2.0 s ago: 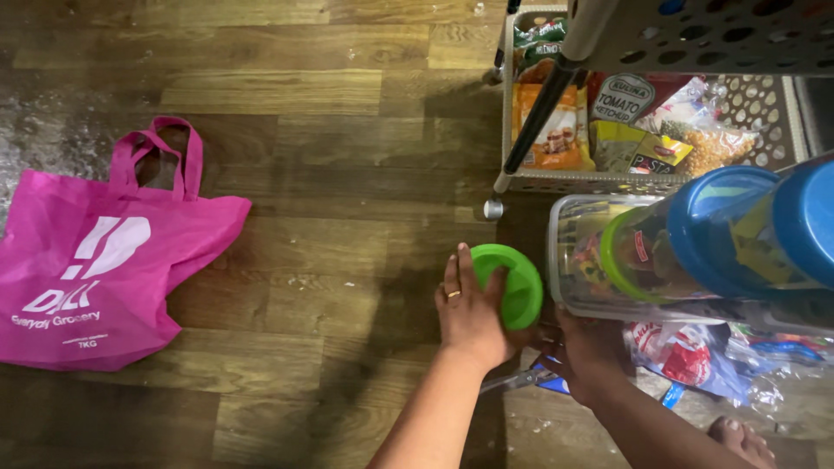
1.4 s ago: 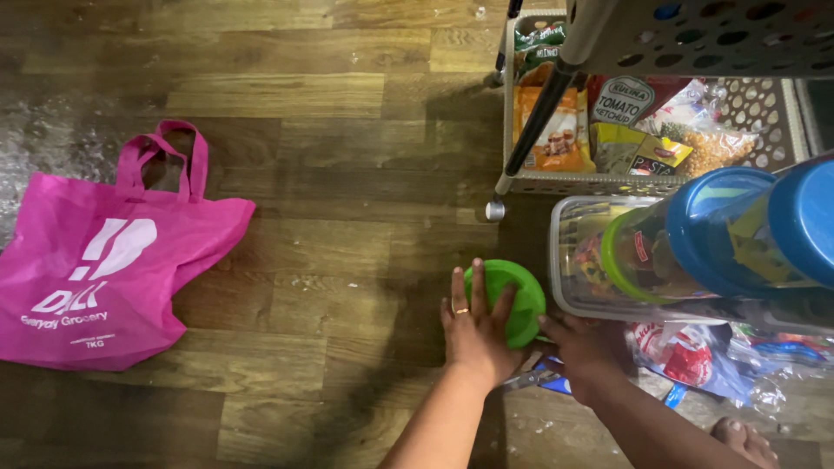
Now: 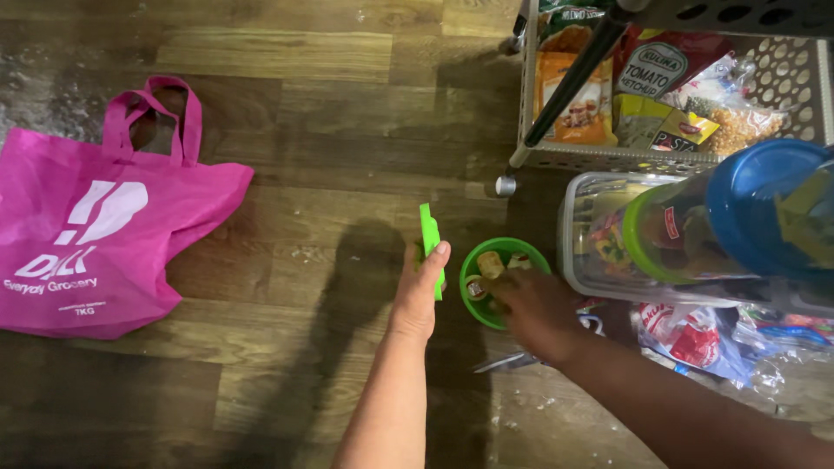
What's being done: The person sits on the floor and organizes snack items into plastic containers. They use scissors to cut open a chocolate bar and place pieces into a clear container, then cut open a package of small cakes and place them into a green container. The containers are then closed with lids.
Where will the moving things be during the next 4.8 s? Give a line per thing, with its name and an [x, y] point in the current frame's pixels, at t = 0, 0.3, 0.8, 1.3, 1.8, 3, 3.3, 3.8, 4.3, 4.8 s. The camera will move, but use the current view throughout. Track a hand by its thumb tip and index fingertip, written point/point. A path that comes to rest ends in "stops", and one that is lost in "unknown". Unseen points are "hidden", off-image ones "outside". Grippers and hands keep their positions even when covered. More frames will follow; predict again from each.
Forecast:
round green lid: [430, 248] [429, 248] [426, 246] [424, 250] [427, 249] [518, 279] [493, 243] hidden hidden hidden
round green container: [503, 281] [503, 281] [503, 281] [503, 281] [503, 281] [531, 298] [543, 278] hidden hidden hidden
small cake roll: [477, 288] [481, 301] [486, 300] [491, 299] [498, 306] hidden hidden hidden hidden hidden
left hand: [443, 247]/[435, 237] [442, 250]/[432, 236] [434, 247]/[426, 233] [434, 248]/[422, 234] [439, 250]/[431, 239] [552, 324]/[524, 260] [529, 295]/[482, 221] unknown
right hand: [504, 305]/[489, 287] [492, 309]/[475, 291] [484, 308]/[476, 291] [506, 319]/[500, 308] [531, 291]/[529, 272] [561, 323]/[545, 339] [567, 248]/[499, 270] unknown

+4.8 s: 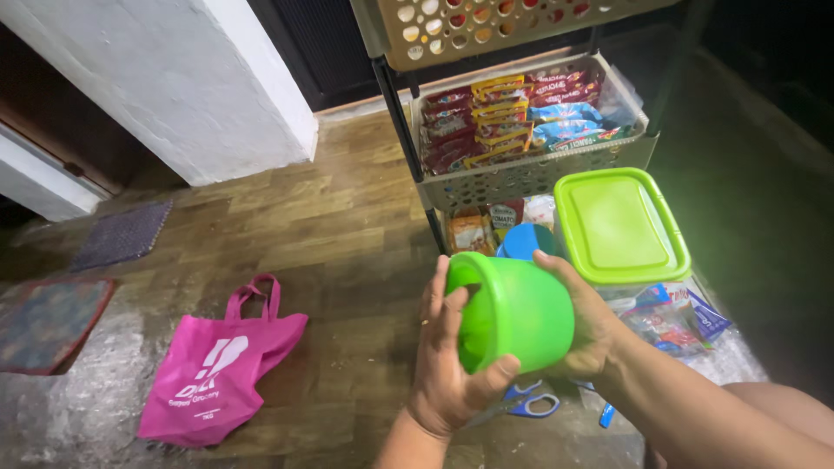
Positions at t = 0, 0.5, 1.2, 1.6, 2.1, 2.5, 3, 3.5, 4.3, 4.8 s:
round green lid: [472, 313] [448, 300] [448, 300] [438, 307] [452, 274] [536, 214] [628, 188] [627, 187] [644, 187] [644, 187]
round green container: [524, 314] [500, 307] [492, 308] [484, 304] [498, 283] [569, 250] [634, 231] [620, 227] stops
left hand: [516, 363]/[468, 279] [468, 328]/[459, 270] [460, 309]/[459, 275] [435, 295]/[457, 274] [488, 342]/[443, 266] [558, 282]/[539, 245] [647, 245]/[639, 214] [627, 258]/[592, 182] [383, 356]/[354, 319] [273, 394]/[274, 386]
right hand: [539, 252]/[479, 280] [534, 250]/[469, 284] [515, 266]/[479, 273] [503, 288]/[498, 248] [535, 248]/[483, 254] [634, 188]/[602, 194] [747, 189]/[688, 213] [751, 172]/[714, 180] [477, 421]/[450, 348] [494, 354]/[488, 316]

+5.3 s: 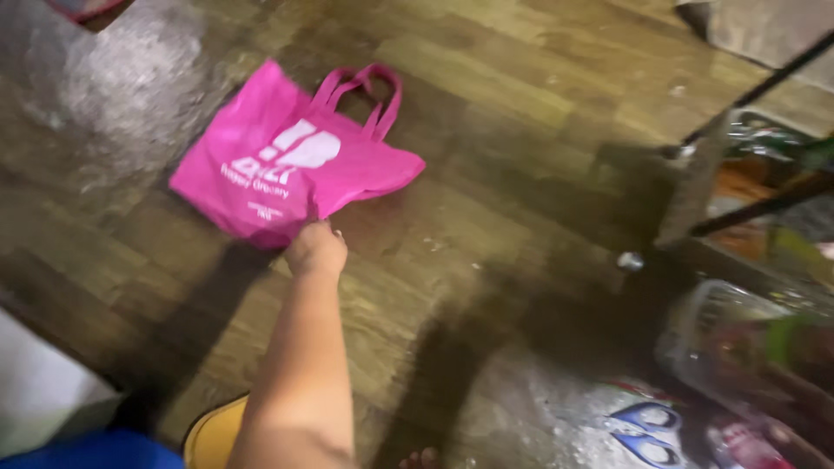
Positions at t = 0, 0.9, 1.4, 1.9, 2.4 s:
pink grocery tote bag: [287, 163] hidden hidden outside outside
left hand: [337, 231]/[328, 230] outside outside/[761, 280] [648, 267]/[545, 215] [516, 232]/[505, 202]
right hand: [770, 444]/[774, 396] outside outside outside outside

